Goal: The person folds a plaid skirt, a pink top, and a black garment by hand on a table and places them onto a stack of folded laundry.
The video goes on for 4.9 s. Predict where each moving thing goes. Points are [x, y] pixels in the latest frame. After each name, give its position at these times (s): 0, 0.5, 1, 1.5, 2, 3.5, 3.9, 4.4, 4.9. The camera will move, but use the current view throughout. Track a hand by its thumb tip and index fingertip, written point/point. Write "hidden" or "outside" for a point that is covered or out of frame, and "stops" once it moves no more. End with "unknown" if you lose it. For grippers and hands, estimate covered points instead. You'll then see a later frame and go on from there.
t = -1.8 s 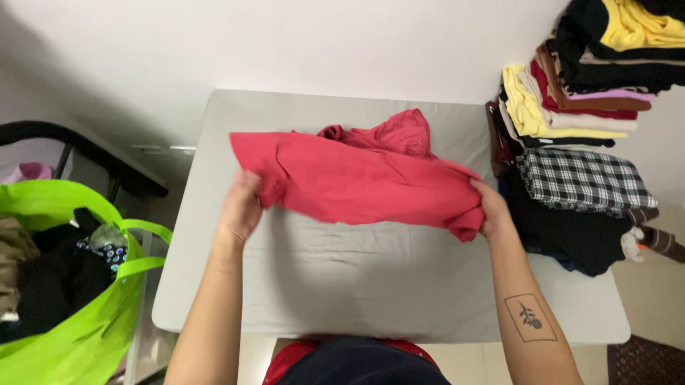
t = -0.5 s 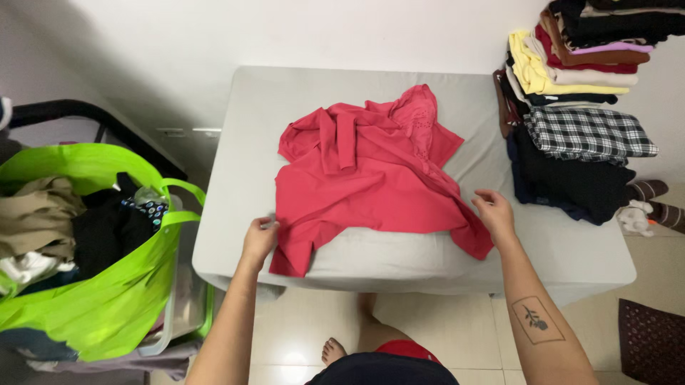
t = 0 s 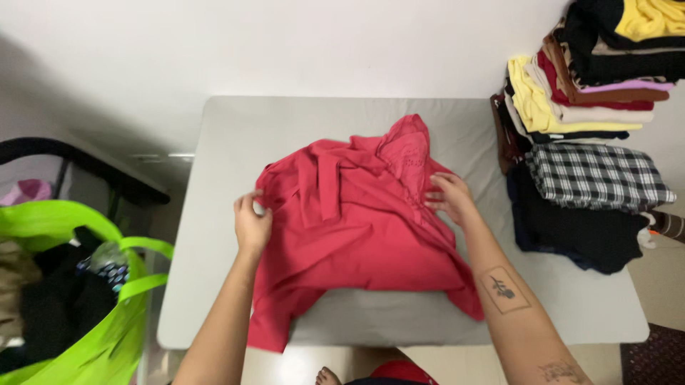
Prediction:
pink top: [359, 225] [356, 237] [351, 204] [352, 211] [351, 212] [352, 206] [355, 204] [391, 168] [383, 185]
left hand: [267, 210]/[259, 193] [295, 197]/[292, 182] [248, 124]/[241, 112] [261, 217]/[231, 220] [282, 298]/[262, 293] [320, 336]/[330, 306] [307, 322]/[315, 276] [287, 279]/[290, 259] [350, 244]/[327, 177]
right hand: [435, 179]/[433, 176] [400, 172]/[402, 168] [459, 93]/[468, 78] [465, 222]/[472, 211] [464, 266]/[465, 267] [373, 243]/[368, 243] [354, 266]/[348, 258] [477, 148]/[469, 140] [420, 198]/[402, 188]

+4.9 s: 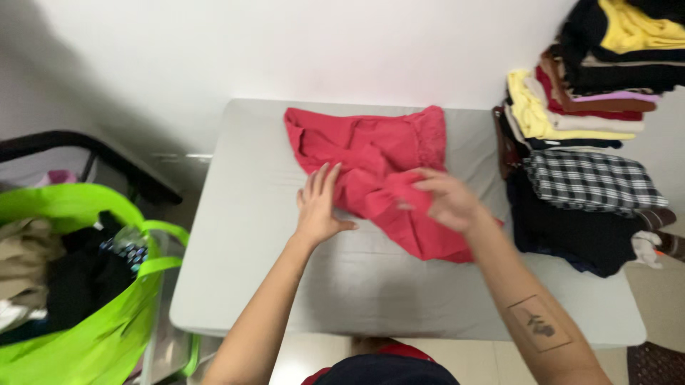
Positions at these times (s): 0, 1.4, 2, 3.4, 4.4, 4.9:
pink top: [385, 176] [375, 224] [368, 232] [362, 187] [363, 188] [368, 189]
left hand: [354, 229]/[335, 167] [267, 203]/[267, 191] [254, 127]/[244, 129] [289, 220]/[283, 228] [307, 134]/[293, 138] [310, 136]/[314, 129]
right hand: [418, 184]/[403, 176] [480, 185]/[473, 184] [467, 135]/[463, 125] [476, 174]/[485, 165] [427, 136]/[439, 139] [414, 133]/[429, 135]

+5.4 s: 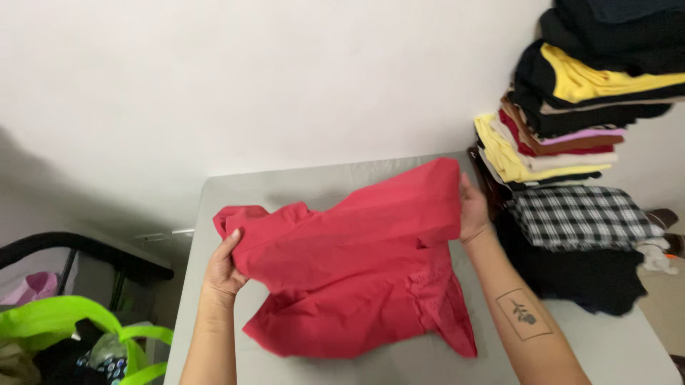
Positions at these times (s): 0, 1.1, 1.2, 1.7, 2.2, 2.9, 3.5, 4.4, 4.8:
pink top: [353, 262] [350, 340] [348, 321] [352, 300] [341, 254] [349, 254] [351, 275] stops
left hand: [237, 230]/[252, 220] [138, 238]/[161, 235] [182, 231]/[193, 229] [250, 213]/[257, 212] [247, 227]/[225, 221] [282, 351]/[279, 335] [261, 357]/[269, 350] outside [279, 359]/[269, 352]
right hand: [464, 174]/[440, 169] [500, 222]/[515, 173] [472, 216]/[489, 174] [437, 206]/[439, 171] [416, 188]/[432, 165] [456, 328]/[458, 328] [498, 316]/[495, 315] [430, 318]/[426, 325] [469, 312]/[460, 321]

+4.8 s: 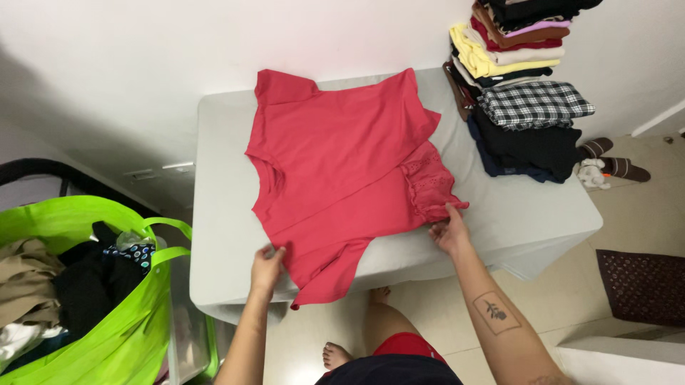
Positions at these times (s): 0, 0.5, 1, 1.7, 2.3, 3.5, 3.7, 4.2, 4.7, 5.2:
pink top: [345, 176] [349, 174] [351, 177] [351, 171] [357, 165] [347, 180] [348, 168] [340, 159] [349, 177] [353, 188]
left hand: [283, 249]/[272, 249] [289, 204]/[282, 191] [342, 177]/[330, 158] [334, 177]/[320, 160] [331, 178]/[318, 161] [275, 138]/[267, 132] [259, 105]/[242, 104] [257, 88]/[257, 87] [247, 173]/[247, 172] [257, 179]/[256, 173]
right hand: [448, 202]/[441, 212] [478, 198]/[489, 189] [434, 130]/[436, 121] [428, 141]/[436, 139] [420, 111]/[428, 91] [402, 89]/[400, 79] [397, 92]/[393, 81] [408, 93]/[401, 87] [424, 141]/[418, 134] [435, 119]/[437, 121]

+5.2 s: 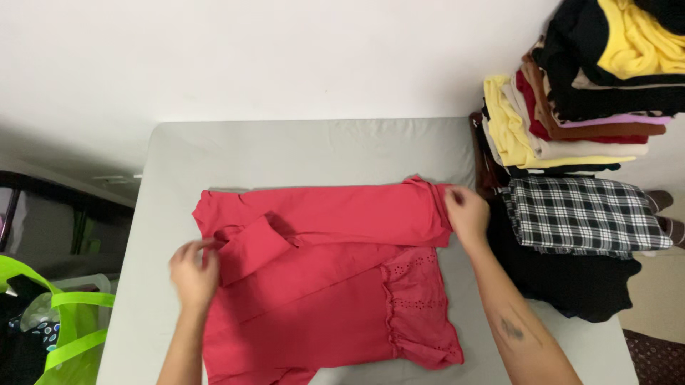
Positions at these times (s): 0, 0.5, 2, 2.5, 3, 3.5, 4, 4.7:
left hand: [212, 252]/[211, 243] [279, 227]/[272, 201] [258, 246]/[231, 233] [228, 264]/[223, 260] [209, 252]/[208, 252] [221, 210]/[217, 216] [214, 203]/[223, 208] [230, 253]/[216, 241]
right hand: [449, 191]/[451, 190] [429, 175]/[432, 176] [446, 221]/[449, 226] [459, 212]/[454, 210] [412, 227]/[420, 212] [299, 274]/[279, 256] [323, 267]/[319, 258] [342, 269]/[339, 261]

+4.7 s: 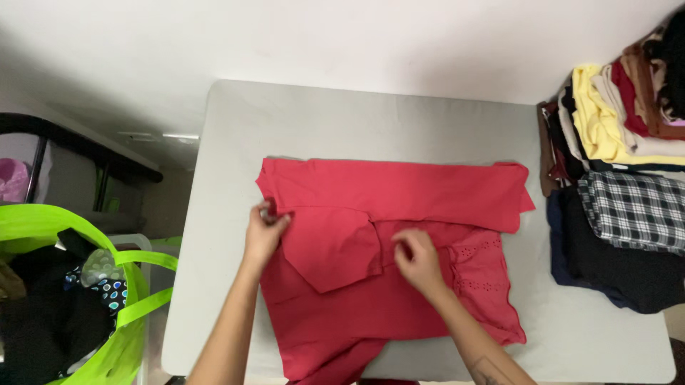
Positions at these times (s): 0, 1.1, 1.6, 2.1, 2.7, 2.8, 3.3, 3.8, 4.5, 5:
left hand: [287, 219]/[269, 206] [339, 259]/[301, 231] [306, 278]/[286, 245] [302, 271]/[296, 256] [290, 186]/[291, 199] [288, 184]/[290, 185] [316, 197]/[308, 173] [303, 208]/[287, 182] [349, 281]/[347, 249] [311, 301]/[315, 283]
right hand: [403, 244]/[401, 236] [374, 255]/[369, 243] [382, 263]/[380, 255] [374, 240]/[374, 234] [369, 180]/[373, 182] [369, 178]/[374, 180] [348, 190]/[359, 166] [383, 212]/[398, 186] [438, 279]/[456, 253] [445, 298]/[452, 273]

